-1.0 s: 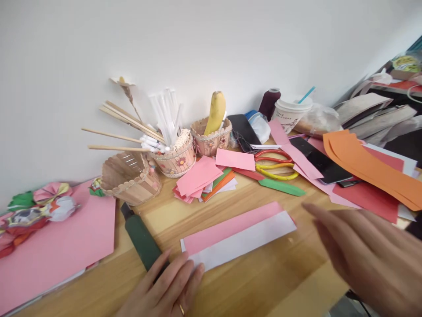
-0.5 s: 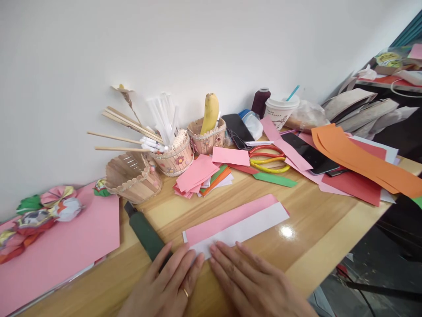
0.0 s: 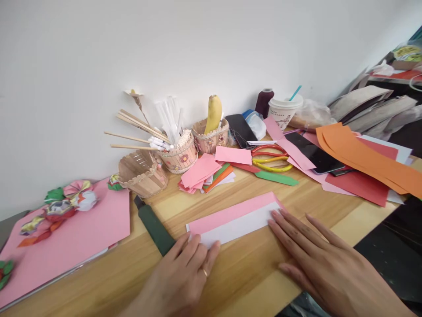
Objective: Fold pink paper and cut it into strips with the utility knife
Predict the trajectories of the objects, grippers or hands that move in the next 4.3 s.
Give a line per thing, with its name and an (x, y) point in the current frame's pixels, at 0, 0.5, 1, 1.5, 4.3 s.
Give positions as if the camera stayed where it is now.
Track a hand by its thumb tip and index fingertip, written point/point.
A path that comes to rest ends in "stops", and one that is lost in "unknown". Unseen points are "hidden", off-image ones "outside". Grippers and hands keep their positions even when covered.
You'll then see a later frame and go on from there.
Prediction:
long pink paper strip: (232, 212) (232, 212) (233, 220) hidden (244, 154)
folded white paper strip: (239, 227) (237, 228) (246, 235) (247, 223) hidden
orange paper strip: (369, 159) (369, 159) (369, 159) hidden (247, 228)
left hand: (198, 263)/(215, 245) (175, 269)/(194, 253) (187, 254)/(197, 254) (201, 256)/(219, 240) (220, 263)/(215, 243)
right hand: (278, 261)/(269, 222) (284, 237)/(269, 217) (272, 196)/(276, 206) unknown

